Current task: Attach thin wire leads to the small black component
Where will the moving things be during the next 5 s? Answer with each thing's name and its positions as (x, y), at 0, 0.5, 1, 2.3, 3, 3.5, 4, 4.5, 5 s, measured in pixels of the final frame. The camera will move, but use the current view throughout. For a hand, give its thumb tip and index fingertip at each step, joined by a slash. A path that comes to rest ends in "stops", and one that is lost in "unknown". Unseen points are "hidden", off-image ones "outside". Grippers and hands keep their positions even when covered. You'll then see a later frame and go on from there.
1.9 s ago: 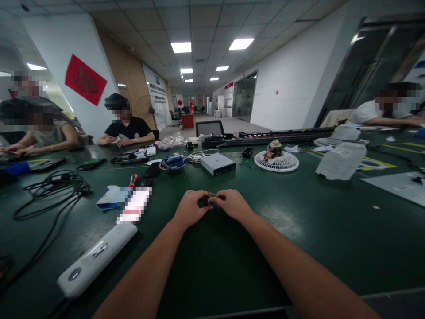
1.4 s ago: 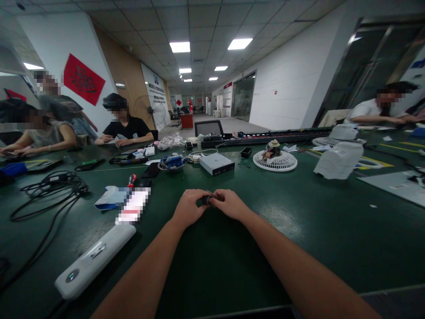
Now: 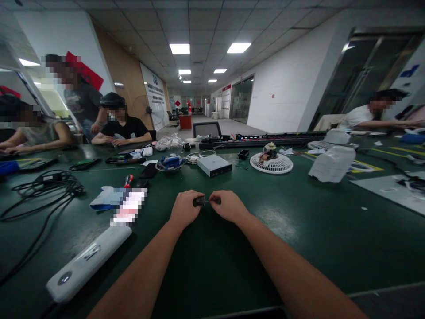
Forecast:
left hand: (199, 204)/(205, 197) (200, 204)/(204, 196) (195, 200)/(197, 193) (204, 205)/(207, 196) (198, 202)/(201, 194) (198, 202)/(202, 196) (200, 203)/(202, 196) (199, 201)/(200, 194) (205, 206)/(205, 197)

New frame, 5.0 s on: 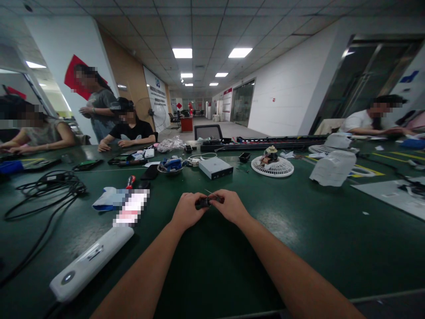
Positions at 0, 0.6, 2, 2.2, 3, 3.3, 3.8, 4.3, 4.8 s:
left hand: (207, 208)/(207, 200) (205, 208)/(211, 202) (200, 205)/(204, 199) (199, 204)/(204, 198) (198, 204)/(204, 198) (199, 205)/(205, 200) stops
right hand: (211, 202)/(208, 198) (209, 205)/(210, 204) (215, 203)/(214, 205) (214, 201)/(212, 203) (213, 204)/(211, 206) (215, 205)/(212, 206) (213, 204)/(215, 205) (212, 202)/(213, 201) (215, 193)/(211, 198)

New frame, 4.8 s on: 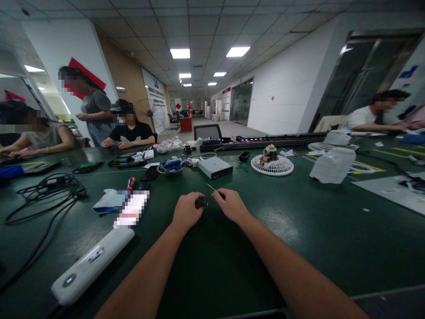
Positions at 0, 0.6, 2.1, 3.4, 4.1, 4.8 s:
small red-handled screwdriver: (216, 191) (214, 195) (213, 196) (214, 204) (215, 201) (217, 195)
right hand: (214, 193)/(211, 198) (209, 200)/(207, 198) (210, 204)/(211, 202) (216, 205)/(212, 206) (214, 203)/(213, 204) (212, 200)/(211, 197)

